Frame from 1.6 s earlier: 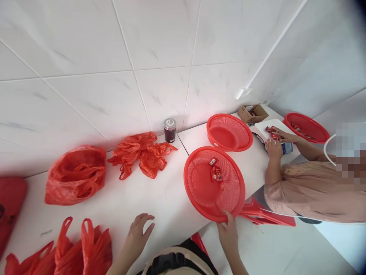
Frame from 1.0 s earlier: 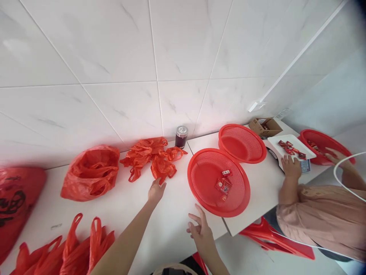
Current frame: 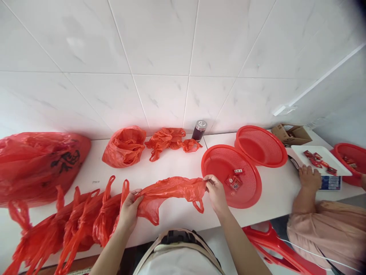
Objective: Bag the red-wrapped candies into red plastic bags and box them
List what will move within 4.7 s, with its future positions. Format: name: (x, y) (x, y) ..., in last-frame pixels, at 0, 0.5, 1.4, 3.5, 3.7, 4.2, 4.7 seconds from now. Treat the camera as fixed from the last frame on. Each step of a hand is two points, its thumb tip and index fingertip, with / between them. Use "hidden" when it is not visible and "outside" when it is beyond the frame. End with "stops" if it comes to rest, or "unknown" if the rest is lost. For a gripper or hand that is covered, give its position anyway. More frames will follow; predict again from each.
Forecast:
small red plastic bag: (170, 192) (171, 201) (157, 207) (182, 200) (184, 198) (177, 203) (181, 194)
handful of red-wrapped candies: (235, 182) (235, 182) (235, 182) hidden (224, 177) (177, 202) (184, 189)
left hand: (145, 194)/(141, 191) (160, 193)/(162, 195) (145, 199)/(145, 202) (163, 200)/(169, 185) (167, 200)/(170, 182) (161, 201)/(165, 181) (162, 205)/(162, 184)
right hand: (206, 183)/(205, 180) (184, 200)/(181, 191) (187, 192)/(182, 189) unknown

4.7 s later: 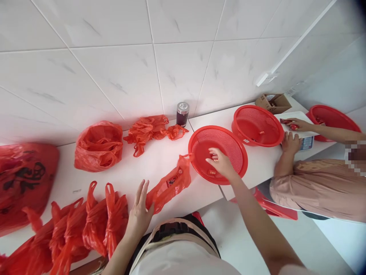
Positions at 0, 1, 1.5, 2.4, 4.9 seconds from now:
small red plastic bag: (170, 186) (169, 184) (169, 185) (164, 188) (160, 208)
few red-wrapped candies: (213, 163) (215, 167) (207, 168) hidden hidden
left hand: (151, 202)/(147, 182) (150, 198)/(140, 188) (154, 201)/(150, 202) (138, 192)/(139, 189) (114, 252)/(111, 238)
right hand: (206, 162)/(207, 152) (216, 171)/(215, 164) (210, 171)/(208, 169) (168, 195)/(163, 194) (204, 175)/(206, 167)

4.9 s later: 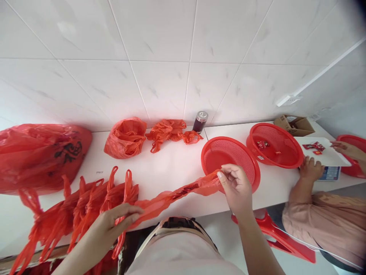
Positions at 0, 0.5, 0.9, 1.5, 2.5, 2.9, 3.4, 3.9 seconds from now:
small red plastic bag: (177, 195) (179, 194) (172, 205) (169, 198) (171, 196) (173, 197) (172, 190) (173, 185)
left hand: (138, 219)/(135, 209) (143, 200)/(154, 192) (179, 198)/(184, 198) (172, 182)/(172, 189) (167, 195)/(174, 198) (166, 190)/(174, 179) (162, 192)/(172, 178) (154, 212)/(162, 208)
right hand: (221, 173)/(223, 168) (215, 173)/(215, 169) (169, 209)/(159, 205) (179, 187)/(176, 183) (176, 181)/(170, 185) (177, 183)/(175, 188) (184, 175)/(184, 176) (191, 160)/(193, 155)

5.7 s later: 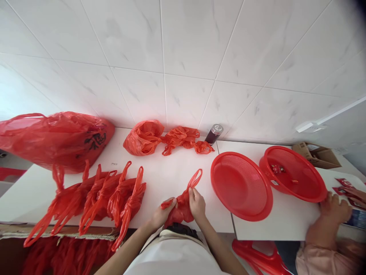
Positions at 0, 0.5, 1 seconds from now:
left hand: (177, 199)/(176, 211) (167, 205)/(162, 221) unknown
right hand: (192, 189)/(190, 197) (186, 178)/(183, 184) (174, 188)/(174, 190)

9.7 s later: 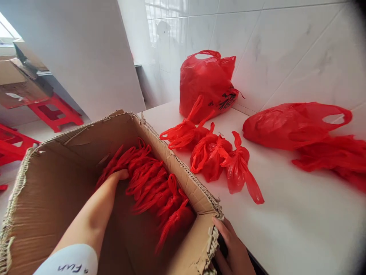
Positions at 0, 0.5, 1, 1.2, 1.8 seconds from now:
knotted red bag of candies: (214, 160) (214, 160) (214, 160) (213, 155) (134, 156)
right hand: (216, 241)/(211, 217) (261, 245)/(248, 236) (271, 251)/(258, 244) stops

